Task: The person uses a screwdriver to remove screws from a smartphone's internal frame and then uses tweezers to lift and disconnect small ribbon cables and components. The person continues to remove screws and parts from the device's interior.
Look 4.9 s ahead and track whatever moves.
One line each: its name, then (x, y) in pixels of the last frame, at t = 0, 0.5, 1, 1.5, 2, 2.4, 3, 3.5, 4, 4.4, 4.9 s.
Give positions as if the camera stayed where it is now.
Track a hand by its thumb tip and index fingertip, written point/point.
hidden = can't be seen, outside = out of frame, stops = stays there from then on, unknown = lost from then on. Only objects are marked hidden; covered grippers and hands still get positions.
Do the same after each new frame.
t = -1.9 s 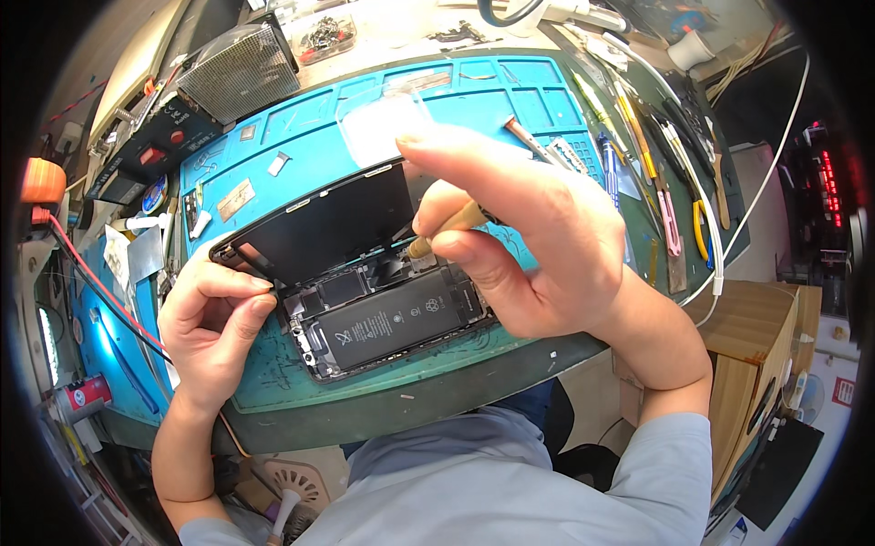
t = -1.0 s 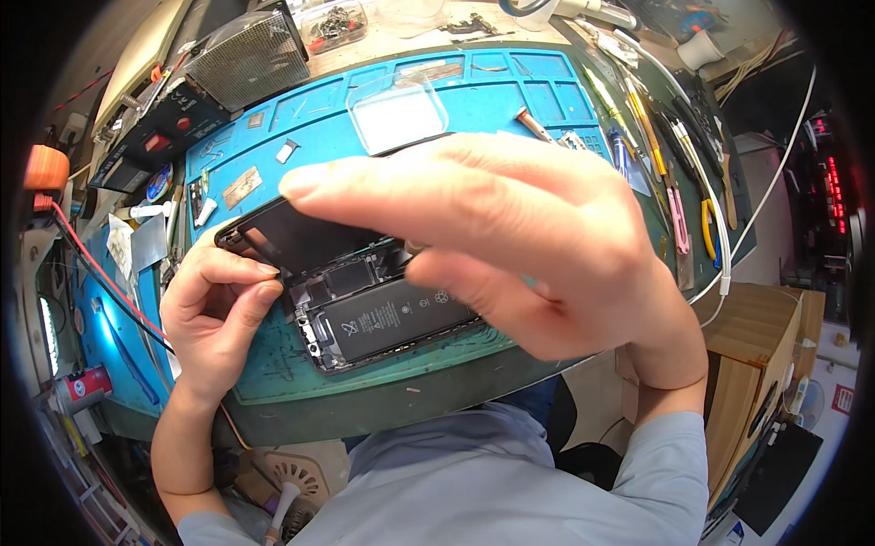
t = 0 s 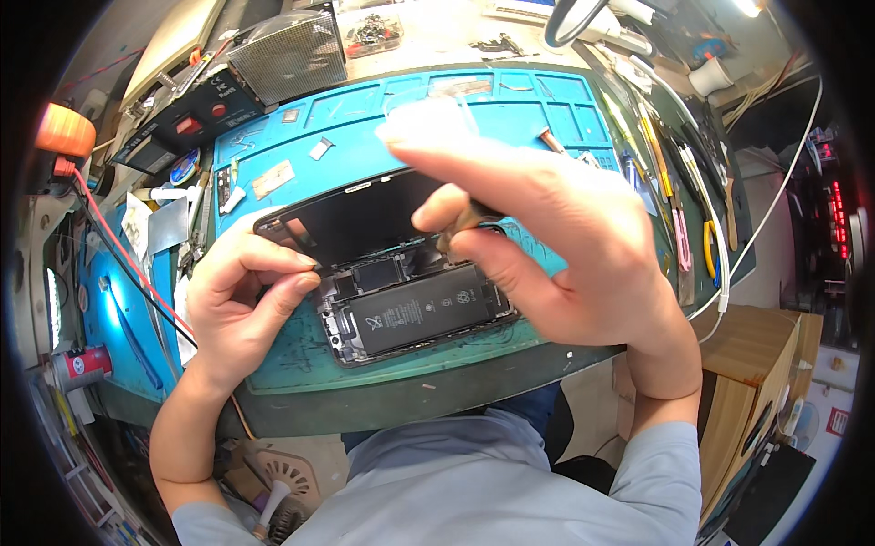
tan-handled precision screwdriver: (463, 222) (416, 268) (417, 265) (418, 271) (426, 273) (427, 273) (503, 262) (442, 251) (439, 254) stops
black smartphone display panel: (358, 218) (396, 217) (399, 216) (398, 215) (394, 217) (395, 214) (394, 211) (393, 209) (394, 210) (397, 210) (401, 208)
left hand: (308, 284)/(302, 263) (337, 287)/(327, 272) (344, 294)/(330, 277) (344, 291)/(329, 276) (348, 290)/(330, 275) (349, 294)/(333, 275) (335, 273)/(337, 251) (347, 290)/(340, 267) stops
right hand: (476, 234)/(421, 137) (437, 290)/(426, 229) (435, 283)/(429, 226) (430, 292)/(451, 239) (452, 298)/(469, 245) (450, 292)/(458, 245) (528, 282)/(598, 180) (467, 272)/(504, 205) (462, 277)/(497, 211) (462, 285)/(495, 200) (463, 281)/(498, 216)

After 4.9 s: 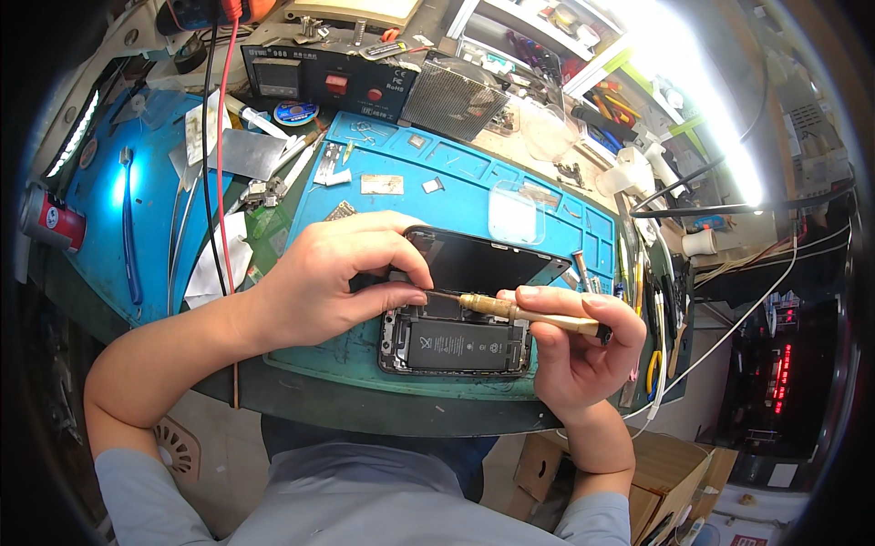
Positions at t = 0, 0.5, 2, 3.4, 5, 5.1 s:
tan-handled precision screwdriver: (521, 313) (518, 312) (546, 328) (535, 320) (533, 324) (542, 323)
left hand: (405, 306)/(415, 284) (405, 305)/(411, 287) (385, 266)/(420, 257) (389, 266)/(423, 254) (385, 266)/(417, 266) (384, 265)/(417, 267)
right hand: (522, 332)/(578, 301) (525, 336)/(579, 296) (539, 332)/(572, 293) (504, 332)/(515, 276) (521, 329)/(554, 256) (528, 330)/(564, 256)

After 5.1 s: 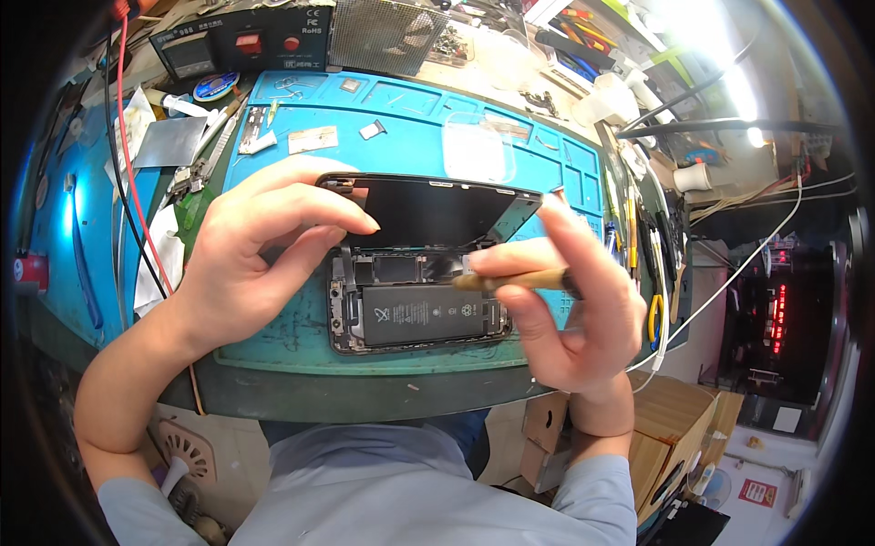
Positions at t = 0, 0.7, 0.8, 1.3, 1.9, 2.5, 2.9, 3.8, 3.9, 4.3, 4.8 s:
tan-handled precision screwdriver: (515, 281) (537, 269) (539, 270) (531, 278) (573, 254) hidden hidden (584, 249) (569, 244) (541, 231) (519, 247)
black smartphone display panel: (429, 213) (428, 214) (428, 213) (425, 215) (413, 205) (413, 202) (413, 203) (411, 199) (412, 199) (407, 198) (404, 200)
left hand: (323, 232)/(357, 228) (323, 234)/(353, 229) (321, 234)/(355, 229) (323, 229)/(350, 224) (304, 229)/(331, 221) (301, 228)/(328, 220) (305, 227)/(331, 219) (305, 224)/(327, 209) stops
right hand: (500, 290)/(534, 191) (524, 277)/(568, 184) (522, 278)/(562, 188) (495, 297)/(514, 219) (543, 275)/(570, 179) (489, 319)/(473, 286) (487, 321)/(472, 288) (519, 260)/(590, 162) (505, 263)/(569, 172) (489, 254)/(534, 167) (483, 265)/(512, 184)

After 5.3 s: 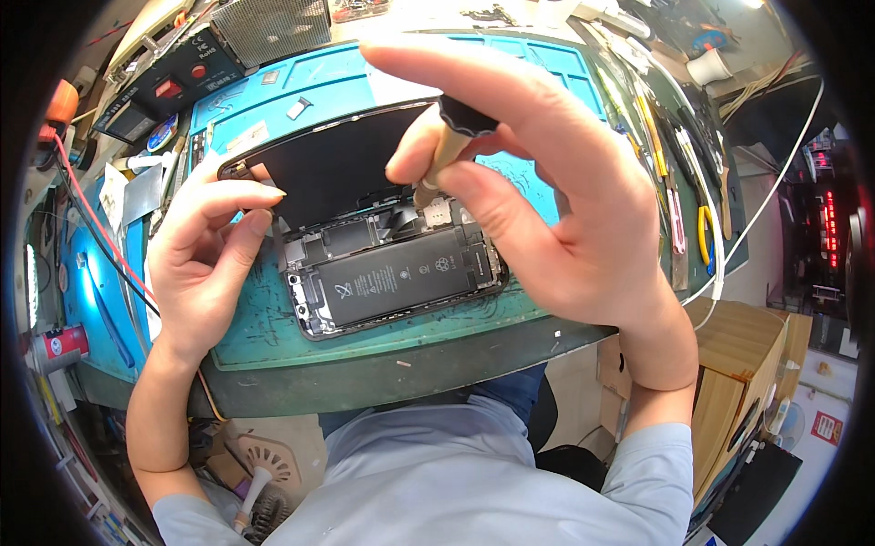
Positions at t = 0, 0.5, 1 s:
right hand: (436, 200)/(383, 84) (441, 181)/(386, 60) (448, 175)/(389, 58)

